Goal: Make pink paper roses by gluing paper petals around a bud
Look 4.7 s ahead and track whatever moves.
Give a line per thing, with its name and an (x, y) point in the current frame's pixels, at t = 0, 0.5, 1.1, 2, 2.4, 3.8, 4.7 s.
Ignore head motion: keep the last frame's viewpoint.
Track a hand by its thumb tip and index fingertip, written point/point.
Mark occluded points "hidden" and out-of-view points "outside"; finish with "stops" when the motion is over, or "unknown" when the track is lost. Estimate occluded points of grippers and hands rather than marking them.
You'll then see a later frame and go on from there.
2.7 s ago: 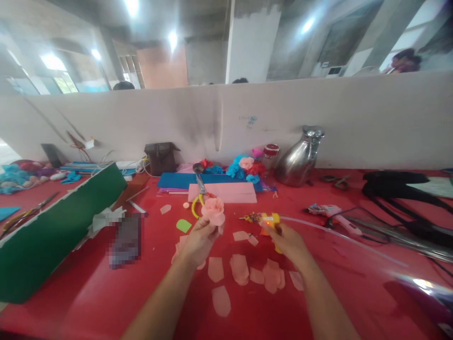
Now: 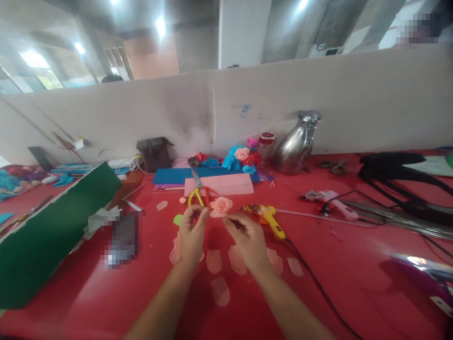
pink paper rose: (221, 207) (221, 206) (222, 207) (219, 208) (218, 209) (223, 205) (230, 213)
left hand: (208, 209)/(206, 211) (216, 214)/(214, 216) (219, 217)/(214, 213) (220, 217)/(219, 213) (218, 218)/(214, 211) (221, 216)/(220, 215) (217, 225)/(210, 206)

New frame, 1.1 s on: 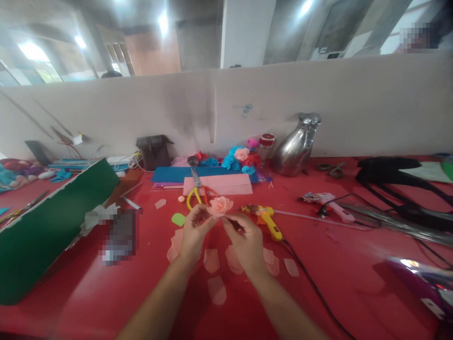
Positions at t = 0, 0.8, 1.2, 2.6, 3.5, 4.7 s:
pink paper rose: (221, 206) (218, 207) (217, 208) (222, 204) (228, 213) (224, 205)

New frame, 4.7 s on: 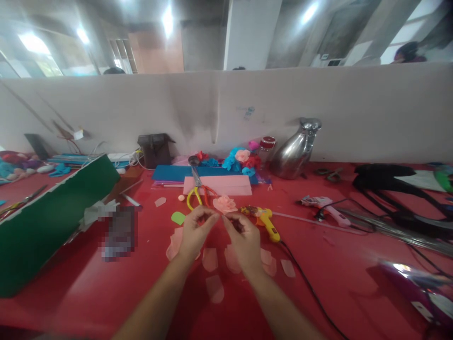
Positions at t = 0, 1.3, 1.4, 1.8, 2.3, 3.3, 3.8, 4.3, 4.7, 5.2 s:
pink paper rose: (225, 205) (225, 218) (226, 217) (224, 214) (223, 215) (225, 216) (225, 211) (230, 205) (229, 202) (226, 204)
left hand: (217, 215)/(216, 216) (199, 203)/(203, 209) (199, 205)/(201, 210) (213, 225)/(221, 224) (216, 228)/(223, 230) (214, 227)/(222, 231) (203, 211)/(199, 207) (204, 207)/(203, 209) (208, 211)/(204, 212) (225, 223)/(227, 216)

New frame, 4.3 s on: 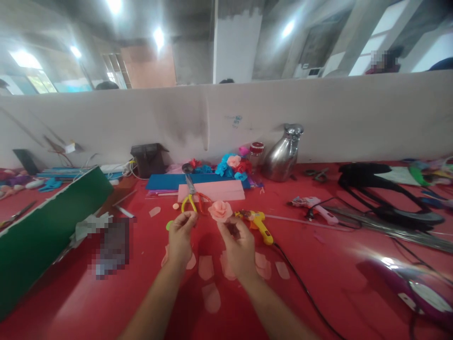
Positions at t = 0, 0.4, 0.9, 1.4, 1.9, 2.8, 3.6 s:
pink paper rose: (221, 211) (220, 208) (217, 210) (210, 215) (217, 214) (205, 215) (188, 203)
left hand: (196, 214)/(195, 216) (200, 217)/(197, 219) (217, 229)/(219, 221) (215, 227)/(215, 222) (218, 228)/(218, 224) (214, 227)/(213, 226) (195, 211)/(196, 211)
right hand: (221, 223)/(222, 222) (221, 221)/(222, 221) (218, 222)/(217, 220) (217, 227)/(214, 219) (218, 225)/(216, 228) (215, 228)/(212, 225) (285, 206)/(283, 214)

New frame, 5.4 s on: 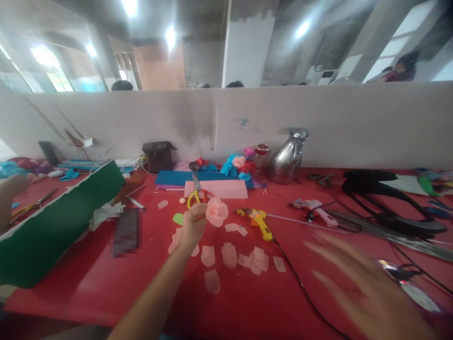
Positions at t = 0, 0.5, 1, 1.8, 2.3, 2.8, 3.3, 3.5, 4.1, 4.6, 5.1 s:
pink paper rose: (217, 212) (205, 201) (222, 198) (215, 199) (213, 200) (210, 198) (216, 201) (216, 201) (214, 206) (215, 210) (214, 210)
left hand: (213, 216)/(214, 213) (206, 209)/(207, 205) (223, 207)/(224, 207) (212, 206)/(213, 208) (211, 206)/(213, 205) (211, 204)/(214, 201) (216, 209)/(219, 206) (217, 209)/(220, 205) (215, 211)/(216, 206) stops
right hand: (325, 283)/(331, 266) (204, 209)/(203, 204) (219, 203)/(217, 203) (216, 208)/(216, 213) (214, 208)/(213, 212) (217, 209)/(216, 211) (219, 206)/(219, 209) (220, 206)/(219, 209) (225, 208)/(222, 212) (227, 205)/(226, 213) (234, 206)/(229, 201)

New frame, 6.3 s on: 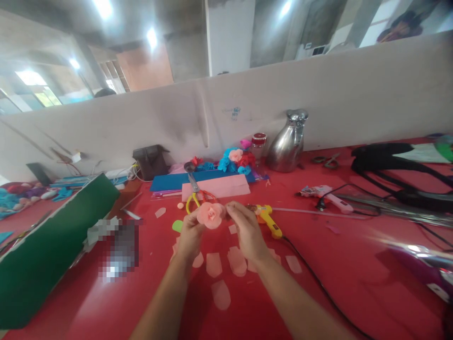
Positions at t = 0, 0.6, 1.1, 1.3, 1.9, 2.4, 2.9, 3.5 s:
pink paper rose: (211, 215) (219, 221) (223, 225) (223, 224) (218, 220) (221, 222) stops
left hand: (214, 220)/(214, 214) (217, 221)/(221, 217) (220, 223)/(226, 221) (219, 223)/(225, 220) (216, 220)/(220, 216) (216, 221)/(222, 218) stops
right hand: (228, 206)/(226, 218) (231, 206)/(226, 207) (228, 208)/(229, 217) (230, 205)/(230, 213) (232, 209)/(231, 214) (231, 211)/(229, 214) (232, 214)/(225, 212) (233, 215)/(226, 213)

